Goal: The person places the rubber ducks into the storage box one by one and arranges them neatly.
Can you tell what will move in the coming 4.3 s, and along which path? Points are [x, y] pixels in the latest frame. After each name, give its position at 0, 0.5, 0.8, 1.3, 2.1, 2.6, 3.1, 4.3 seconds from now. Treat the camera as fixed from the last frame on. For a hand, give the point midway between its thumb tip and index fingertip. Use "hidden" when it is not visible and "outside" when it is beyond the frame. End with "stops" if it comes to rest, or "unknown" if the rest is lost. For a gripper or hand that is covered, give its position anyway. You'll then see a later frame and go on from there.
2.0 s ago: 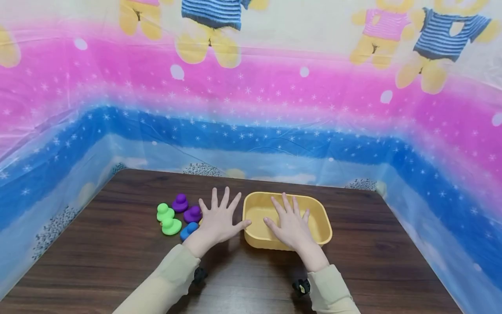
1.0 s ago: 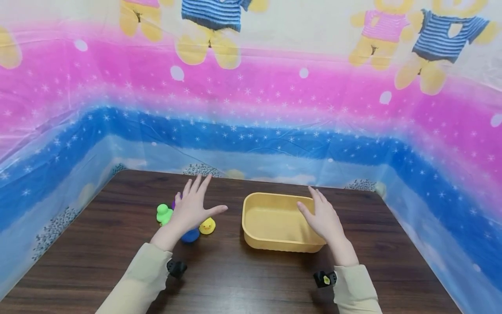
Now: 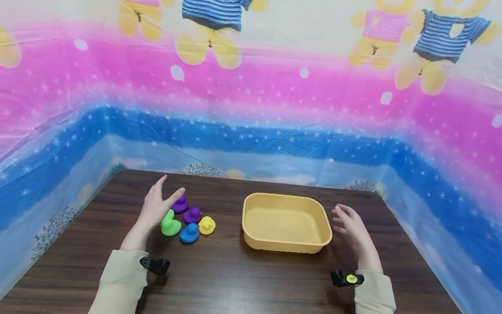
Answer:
green rubber duck: [164, 213] [164, 213] [164, 213] [164, 213] [165, 212] [163, 212] [158, 211] [167, 195]
left hand: [173, 180] [161, 182] [161, 187] [163, 198] [163, 206] [161, 206] [158, 204] [167, 188]
right hand: [328, 203] [321, 213] [319, 216] [314, 218] stops

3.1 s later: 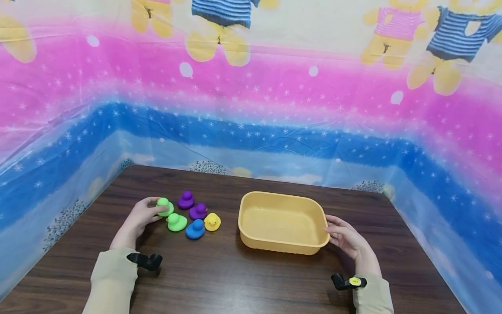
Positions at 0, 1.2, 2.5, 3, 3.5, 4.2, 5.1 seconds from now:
green rubber duck: [165, 207] [174, 191] [296, 201] [305, 216] [305, 221] stops
left hand: [165, 200] [174, 184] [292, 195] [301, 210] [301, 214] [296, 213] [248, 194]

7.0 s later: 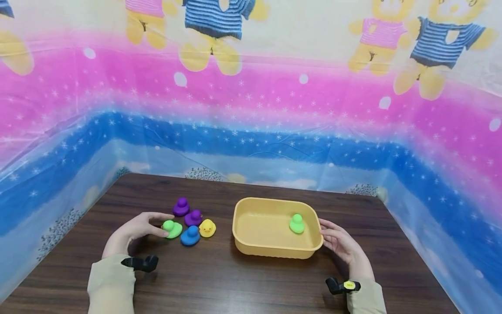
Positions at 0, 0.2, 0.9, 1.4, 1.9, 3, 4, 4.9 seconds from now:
green rubber duck: [172, 229] [171, 230] [171, 226] [163, 217] [163, 214] [214, 195] [276, 209] [283, 219]
left hand: [172, 223] [171, 224] [171, 221] [163, 212] [163, 208] [212, 190] [273, 205] [280, 216]

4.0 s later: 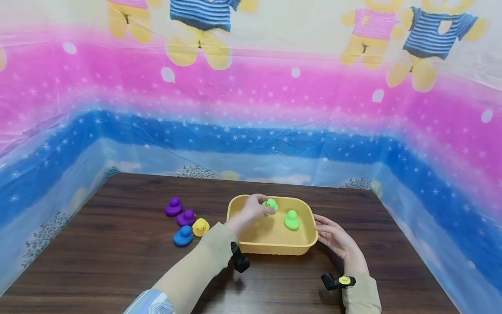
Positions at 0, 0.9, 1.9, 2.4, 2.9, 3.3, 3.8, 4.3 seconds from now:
green rubber duck: [270, 206] [277, 217] [277, 220] stops
left hand: [268, 203] [274, 213] [272, 214] [271, 215] [260, 210] [238, 206] [201, 200] [187, 214]

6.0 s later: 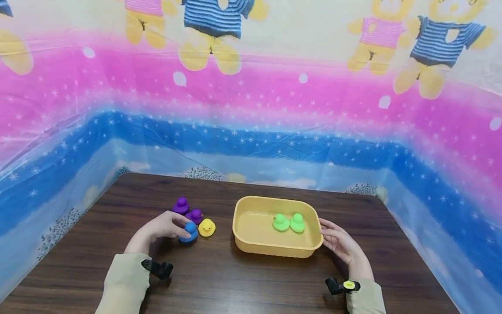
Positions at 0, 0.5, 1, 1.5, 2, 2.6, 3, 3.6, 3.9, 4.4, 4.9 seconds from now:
blue rubber duck: [189, 233] [184, 230] [184, 229] [185, 220] [192, 211] [212, 200] [235, 198] [256, 204] [262, 210] [265, 216] [265, 219]
left hand: [191, 228] [187, 226] [186, 224] [187, 214] [193, 205] [212, 194] [234, 193] [254, 199] [260, 205] [262, 211] [262, 213]

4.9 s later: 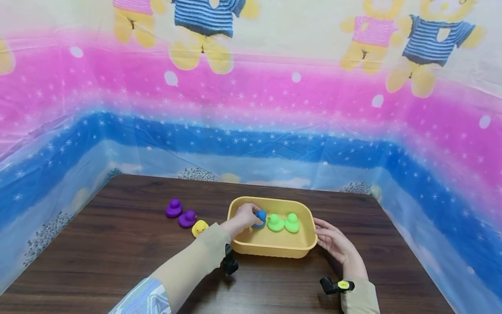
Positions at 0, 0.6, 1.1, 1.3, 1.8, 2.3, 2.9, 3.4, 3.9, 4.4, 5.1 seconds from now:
left hand: [257, 214] [257, 214] [256, 211] [253, 207] [225, 193] [190, 183] [175, 195] [175, 200] [175, 203] [174, 202] [167, 201]

